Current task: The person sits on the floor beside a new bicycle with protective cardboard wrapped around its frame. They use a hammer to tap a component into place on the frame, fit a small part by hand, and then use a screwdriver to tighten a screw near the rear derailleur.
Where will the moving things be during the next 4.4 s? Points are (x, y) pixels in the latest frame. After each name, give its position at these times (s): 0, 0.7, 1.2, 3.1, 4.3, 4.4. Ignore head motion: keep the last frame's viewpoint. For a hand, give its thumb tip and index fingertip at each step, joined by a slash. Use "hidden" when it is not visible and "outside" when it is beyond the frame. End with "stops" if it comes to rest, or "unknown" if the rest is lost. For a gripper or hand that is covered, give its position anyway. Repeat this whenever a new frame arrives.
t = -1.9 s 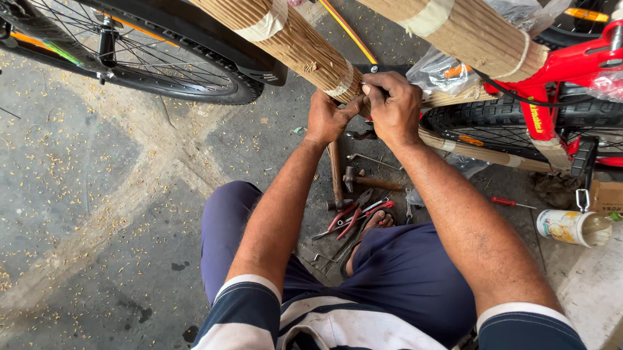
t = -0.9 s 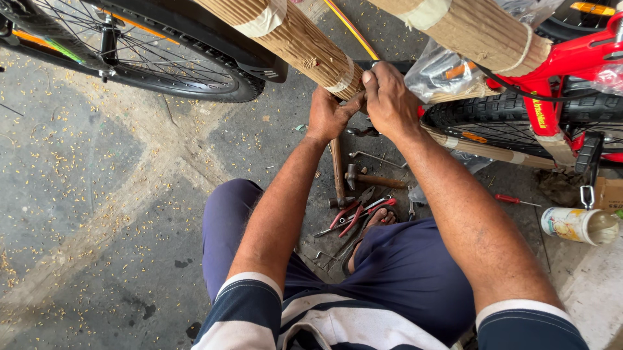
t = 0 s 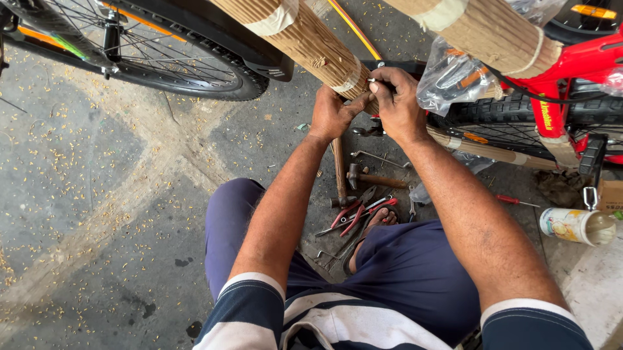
left hand: (372, 97)/(364, 78) (372, 98)/(364, 78) (371, 97)/(364, 78) (334, 246)/(334, 241) (331, 242)/(340, 237) (334, 243)/(345, 234)
right hand: (374, 84)/(376, 76) (374, 81)/(377, 74) (373, 80)/(376, 75) (368, 66)/(375, 59) (368, 70)/(377, 80) (367, 67)/(373, 78)

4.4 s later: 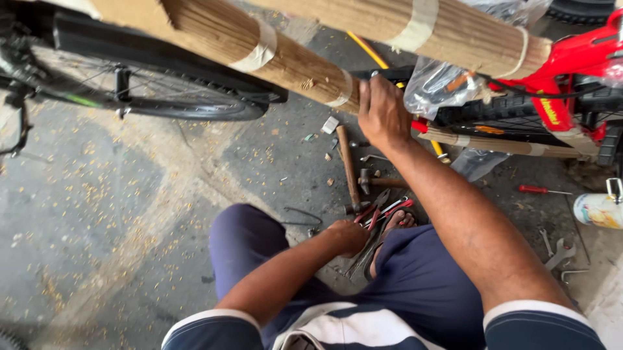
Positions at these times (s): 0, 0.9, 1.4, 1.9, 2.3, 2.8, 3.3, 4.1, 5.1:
small metal Allen key: hidden (355, 207) (356, 192) (357, 166) (358, 133) (370, 87) (368, 89) (364, 89) hidden
left hand: (351, 251)/(362, 241) (357, 220)/(360, 210) (354, 196)/(357, 189) (316, 164)/(307, 156) (322, 150)/(303, 138) (331, 151)/(320, 144) (330, 153)/(319, 145) stops
right hand: (361, 78)/(370, 87) (358, 70)/(368, 77) (361, 63)/(372, 78) (333, 185)/(321, 158) (374, 136)/(362, 124) (373, 87)/(373, 81) (372, 85)/(371, 81) (368, 75)/(370, 75) (341, 77)/(359, 83)

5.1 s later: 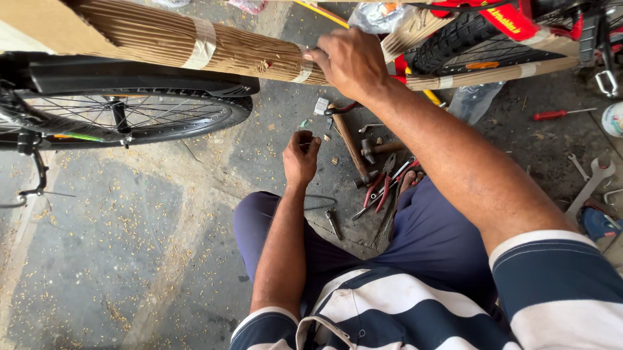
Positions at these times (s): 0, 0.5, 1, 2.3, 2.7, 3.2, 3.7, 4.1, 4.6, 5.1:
left hand: (320, 134)/(311, 130) (322, 146)/(313, 140) (321, 158)/(312, 152) unknown

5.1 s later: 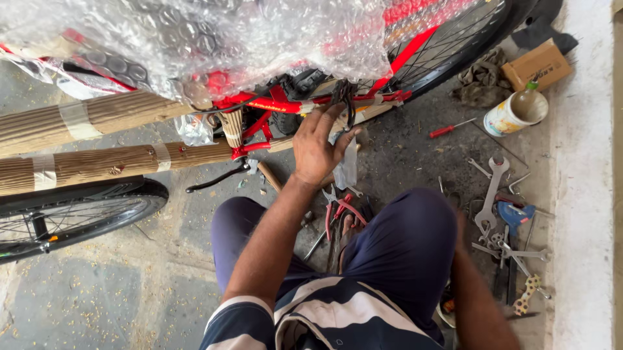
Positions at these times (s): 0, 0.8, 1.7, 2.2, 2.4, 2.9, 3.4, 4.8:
silver offset ring spanner: hidden (370, 147) (376, 149) (387, 147) (392, 147) (386, 154) (352, 151) (335, 145)
left hand: (358, 128)/(340, 102) (364, 139)/(351, 114) (355, 140)/(348, 118) (353, 129)/(356, 112) (358, 132)/(358, 112) (364, 132)/(360, 114) (356, 131)/(362, 116) (318, 125)/(312, 103)
right hand: (431, 200)/(430, 209) (367, 126)/(362, 109) (365, 124)/(365, 115) (368, 131)/(368, 123) (369, 132)/(372, 123) (370, 138)/(371, 120) (337, 132)/(338, 115) (358, 118)/(346, 120)

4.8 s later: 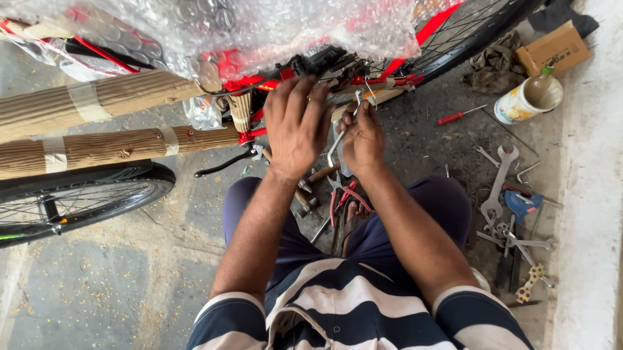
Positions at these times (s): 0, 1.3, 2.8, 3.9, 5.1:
silver offset ring spanner: (343, 131) (306, 153) (334, 107) (321, 121) (343, 107)
left hand: (327, 109)/(321, 87) (305, 153)/(296, 153) (321, 97)/(330, 75) (325, 88)/(330, 71) (329, 99)/(328, 78)
right hand: (367, 103)/(355, 105) (322, 158)/(319, 133) (329, 104)/(329, 102) (328, 99)/(323, 98) (333, 97)/(344, 91)

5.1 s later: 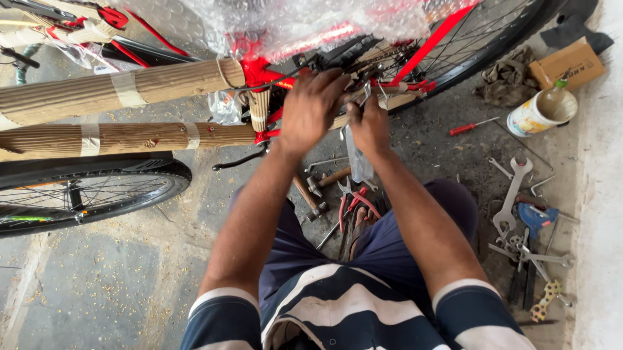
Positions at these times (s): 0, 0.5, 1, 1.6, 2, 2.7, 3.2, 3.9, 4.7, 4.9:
silver offset ring spanner: (356, 110) (337, 128) (339, 134) (325, 139) (331, 145) (330, 127) (337, 119) (351, 117) (466, 60) hidden
left hand: (344, 98)/(344, 79) (313, 89)/(340, 89) (324, 95)/(355, 99) (326, 89)/(348, 105) (342, 105)/(355, 103) (331, 126)/(324, 122) (337, 134)/(330, 120) (331, 94)/(329, 79) (341, 67)/(354, 58) (348, 66)/(363, 56)
right hand: (348, 100)/(358, 95) (344, 109)/(338, 113) (359, 104)/(350, 115) (339, 118)/(337, 117) (341, 134)/(343, 129) (340, 120)/(338, 118) (339, 107)/(344, 102) (340, 121)/(345, 120) (379, 101)/(379, 80) (382, 94)/(378, 77)

